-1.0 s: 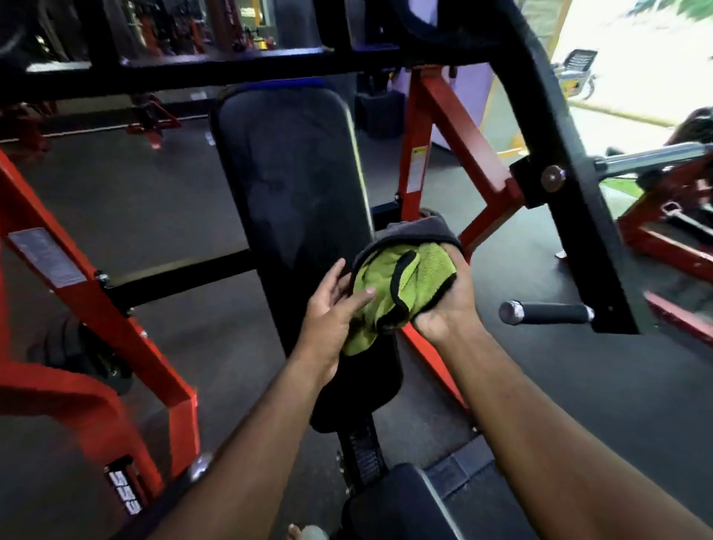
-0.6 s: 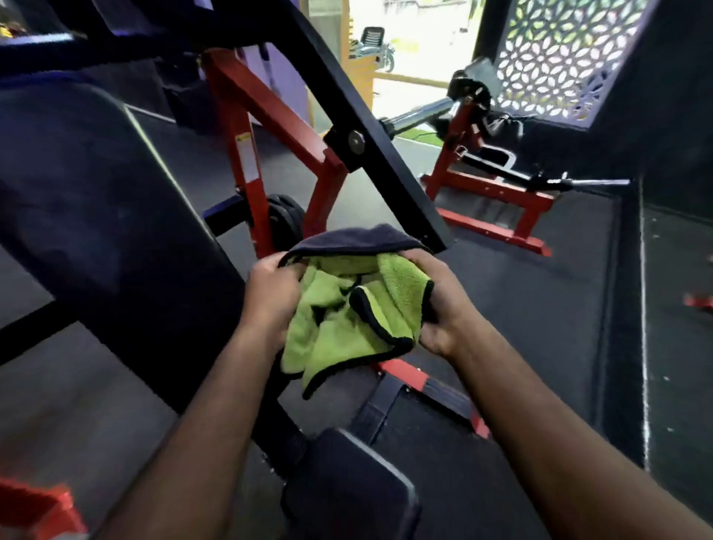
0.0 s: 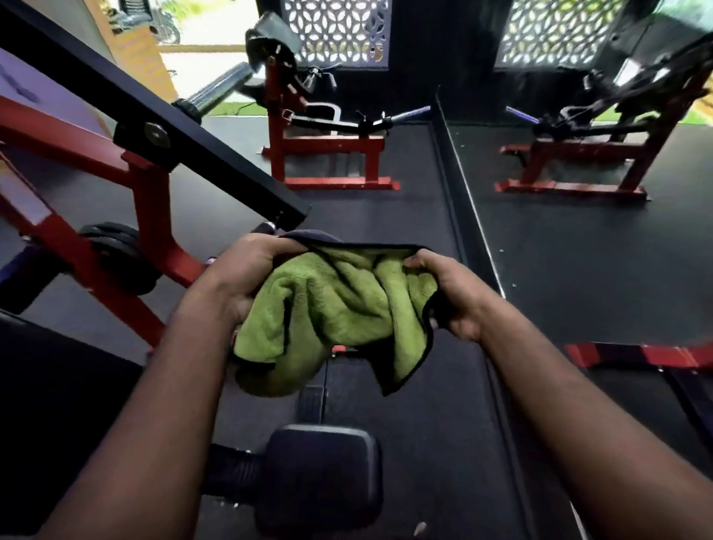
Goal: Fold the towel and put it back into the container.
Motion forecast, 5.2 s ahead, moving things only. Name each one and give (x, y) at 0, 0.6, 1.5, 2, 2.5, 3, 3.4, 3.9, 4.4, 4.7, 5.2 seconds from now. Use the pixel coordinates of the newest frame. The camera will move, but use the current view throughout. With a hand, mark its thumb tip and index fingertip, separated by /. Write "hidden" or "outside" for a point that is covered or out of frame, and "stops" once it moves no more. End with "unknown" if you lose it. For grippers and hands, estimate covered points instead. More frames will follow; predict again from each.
green towel with black trim: (334, 306) (445, 288) (422, 182) (387, 131) (325, 87) (242, 74) (190, 68) (127, 71) (15, 73) outside outside
left hand: (305, 236)/(323, 242) (425, 268)/(427, 248) (371, 210)/(359, 201) (362, 171)/(374, 155) (339, 92)/(332, 94) (245, 75)/(233, 74) (197, 75)/(185, 72) (124, 71)/(113, 69) (5, 71)/outside outside outside
right hand: (404, 264)/(389, 275) (496, 274)/(486, 257) (454, 132)/(448, 126) (400, 96)/(394, 96) (342, 87)/(337, 84) (250, 72)/(251, 72) (178, 44)/(174, 66) (123, 64)/(120, 69) (11, 59)/(6, 66) outside outside

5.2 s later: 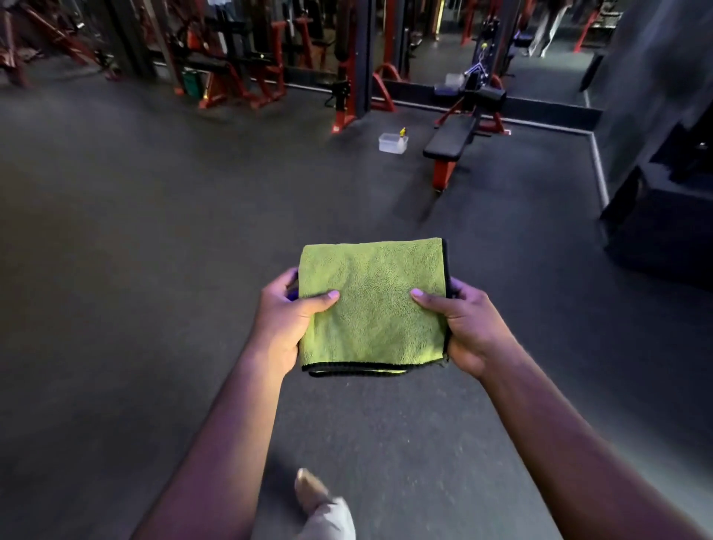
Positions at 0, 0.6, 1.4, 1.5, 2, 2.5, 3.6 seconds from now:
green towel with black trim: (374, 305) (405, 140) (408, 92) (403, 85) (398, 74) (393, 69) (393, 98)
left hand: (341, 293)/(326, 265) (388, 127)/(385, 114) (394, 92)/(390, 90) (390, 87)/(387, 85) (388, 70)/(386, 68) (385, 70)/(383, 69) (387, 96)/(388, 99)
right hand: (411, 291)/(413, 276) (427, 132)/(426, 132) (419, 83)/(420, 81) (415, 78)/(416, 78) (408, 70)/(412, 73) (401, 68)/(402, 65) (399, 98)/(399, 101)

